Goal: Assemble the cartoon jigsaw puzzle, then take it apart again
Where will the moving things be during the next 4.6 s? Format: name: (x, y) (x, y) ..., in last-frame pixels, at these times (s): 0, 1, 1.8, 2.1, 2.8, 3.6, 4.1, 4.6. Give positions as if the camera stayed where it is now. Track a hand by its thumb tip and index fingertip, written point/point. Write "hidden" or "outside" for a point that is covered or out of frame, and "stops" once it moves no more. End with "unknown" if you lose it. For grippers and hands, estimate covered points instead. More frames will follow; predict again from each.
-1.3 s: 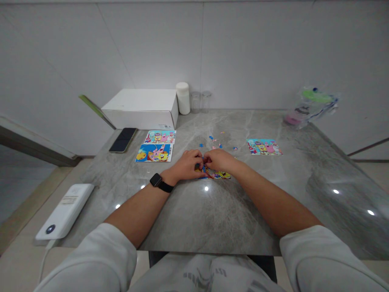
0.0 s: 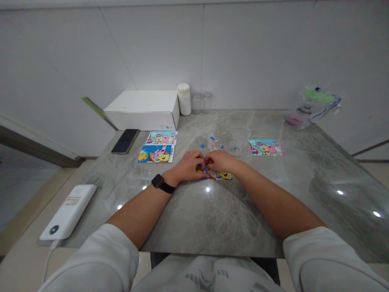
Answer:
small blue jigsaw piece: hidden (195, 155) (198, 157) (198, 159) (198, 160) (203, 165) (204, 165) hidden
left hand: (210, 177)/(202, 170) (197, 156)/(200, 154) (200, 159)/(202, 158) (202, 161)/(203, 160) (202, 161)/(202, 160) (207, 170)/(205, 165) (207, 173)/(205, 166) (203, 163)/(204, 159)
right hand: (208, 166)/(206, 165) (215, 168)/(212, 165) (216, 168)/(212, 167) (217, 168)/(212, 166) (216, 168)/(214, 167) (213, 167)/(212, 167) (212, 167)/(211, 167) (213, 155)/(213, 156)

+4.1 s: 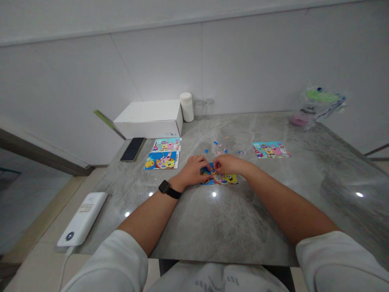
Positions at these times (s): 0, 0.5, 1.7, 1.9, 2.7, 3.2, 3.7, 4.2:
small blue jigsaw piece: (207, 151) (207, 151) (207, 151) (207, 152) (209, 153) (211, 156) (236, 163) (243, 170)
left hand: (213, 178)/(210, 171) (208, 168)/(209, 164) (190, 152)/(192, 147) (192, 152)/(193, 147) (193, 152)/(194, 146) (195, 154)/(196, 148) (196, 155)/(198, 150) (197, 156)/(199, 151)
right hand: (217, 172)/(216, 172) (217, 159)/(217, 160) (209, 151)/(207, 148) (208, 153)/(205, 150) (213, 156)/(210, 154) (213, 157)/(210, 155) (237, 163)/(235, 164) (244, 168)/(241, 169)

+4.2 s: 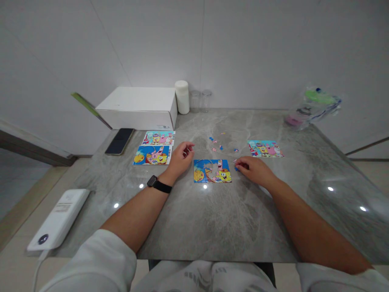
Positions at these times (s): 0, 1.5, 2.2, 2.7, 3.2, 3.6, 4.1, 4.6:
left hand: (192, 152)/(194, 147) (200, 167)/(198, 158) (203, 171)/(202, 162) stops
right hand: (238, 166)/(235, 167) (212, 147)/(210, 151) (210, 149)/(209, 152) (210, 150)/(211, 152) (209, 151)/(210, 153) (209, 151)/(210, 153) (203, 156)/(205, 155) (204, 165)/(198, 162)

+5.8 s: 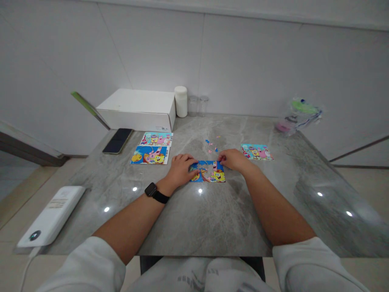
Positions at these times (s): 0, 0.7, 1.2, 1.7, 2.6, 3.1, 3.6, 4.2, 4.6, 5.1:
small blue jigsaw piece: (207, 141) (207, 141) (208, 142) (208, 143) (199, 161) (198, 163) (198, 165) hidden hidden hidden
left hand: (199, 171)/(198, 163) (186, 152)/(188, 151) (187, 153)/(189, 151) (190, 155)/(192, 154) (194, 170)/(193, 161) (196, 174)/(195, 166) (196, 174)/(197, 168) (195, 172)/(197, 169) (192, 163)/(194, 164) (192, 161)/(193, 163)
right hand: (223, 163)/(219, 163) (224, 142)/(224, 141) (206, 143)/(205, 140) (209, 145)/(208, 144) (201, 161)/(199, 161) (201, 165)/(198, 164) (200, 165)/(198, 164) (201, 158)/(200, 156) (231, 144)/(230, 144) (233, 167)/(232, 166)

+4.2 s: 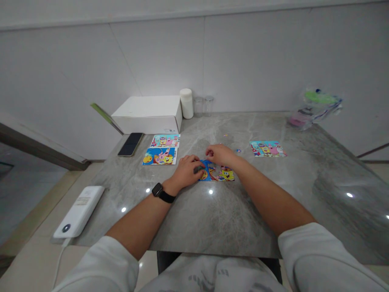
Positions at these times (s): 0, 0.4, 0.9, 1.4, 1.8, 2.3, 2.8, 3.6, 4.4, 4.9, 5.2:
left hand: (203, 172)/(205, 168) (200, 163)/(202, 163) (199, 160)/(201, 162) (199, 160)/(201, 162) (199, 161)/(201, 162) (199, 160)/(202, 162) (197, 160)/(199, 153) (197, 161)/(199, 154) stops
right hand: (209, 157)/(207, 156) (239, 141)/(237, 142) (243, 165)/(241, 164) (244, 164)/(241, 162) (243, 163)/(241, 163) (248, 162)/(239, 156) (248, 161)/(242, 158) (248, 170)/(244, 168) (245, 171)/(243, 169) stops

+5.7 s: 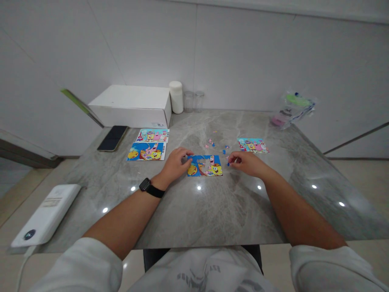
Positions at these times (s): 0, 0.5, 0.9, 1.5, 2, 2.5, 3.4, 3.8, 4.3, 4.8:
small blue jigsaw piece: (229, 164) (201, 157) (199, 159) (199, 160) (199, 162) hidden hidden hidden hidden hidden
left hand: (191, 160)/(193, 156) (194, 167)/(197, 165) (194, 168)/(197, 166) (194, 168)/(197, 166) (194, 168)/(197, 166) (194, 168)/(199, 163) (197, 171)/(201, 167) (197, 170)/(199, 169) (187, 154)/(188, 147) (187, 155)/(188, 147)
right hand: (231, 164)/(229, 164) (203, 157)/(201, 158) (201, 159)/(199, 160) (201, 159)/(198, 159) (201, 160)/(198, 161) (203, 157)/(201, 158) (207, 153)/(205, 154) (236, 146)/(235, 147) (233, 156)/(227, 155) (230, 162)/(227, 161)

